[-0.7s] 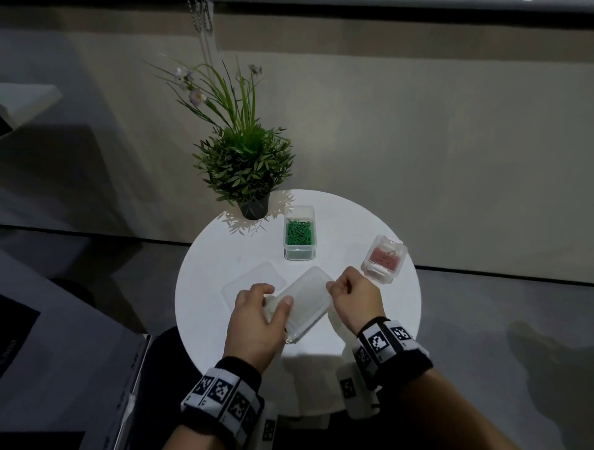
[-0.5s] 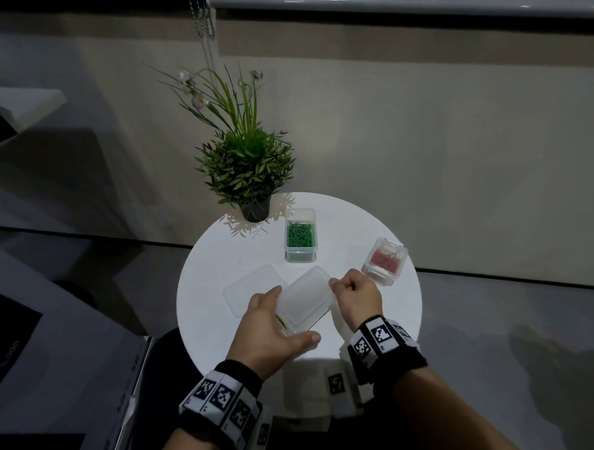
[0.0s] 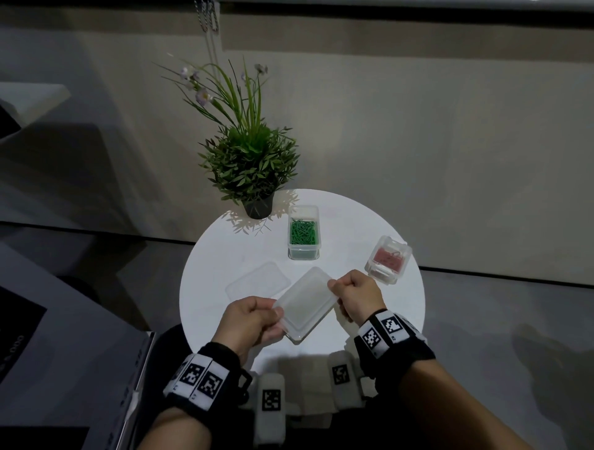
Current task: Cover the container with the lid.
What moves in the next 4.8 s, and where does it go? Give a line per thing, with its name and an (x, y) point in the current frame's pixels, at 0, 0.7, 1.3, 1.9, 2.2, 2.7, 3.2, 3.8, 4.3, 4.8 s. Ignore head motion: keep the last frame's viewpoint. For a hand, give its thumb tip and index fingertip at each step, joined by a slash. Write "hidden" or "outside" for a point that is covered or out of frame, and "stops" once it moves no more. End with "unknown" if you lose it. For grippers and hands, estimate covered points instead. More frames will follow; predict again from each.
lidded plastic container with yellow contents: (305, 303) (352, 249) (341, 222) stops
clear container with green contents: (303, 233) (303, 233) (303, 233) (298, 260) (299, 293) (285, 300) (302, 312) (302, 311) (303, 313) (308, 326)
translucent rectangular lid: (257, 285) (257, 285) (266, 280) (253, 255) (289, 278) (280, 290) (302, 301) (301, 302) (302, 305) (307, 310)
left hand: (277, 314)/(278, 315) (315, 274)/(324, 271) (272, 295)/(257, 266) (246, 257)/(249, 250) (296, 292)/(295, 279) (284, 323)/(262, 278) (275, 299)/(270, 306) (276, 301)/(269, 307) (271, 300)/(272, 297) (278, 301)/(284, 300)
right hand: (332, 282)/(340, 290) (353, 276)/(358, 249) (333, 246)/(347, 216) (308, 274)/(306, 273) (313, 272)/(314, 271) (302, 278)/(295, 258) (330, 304)/(334, 289) (331, 307)/(335, 303) (335, 309)/(339, 305) (321, 281)/(331, 292)

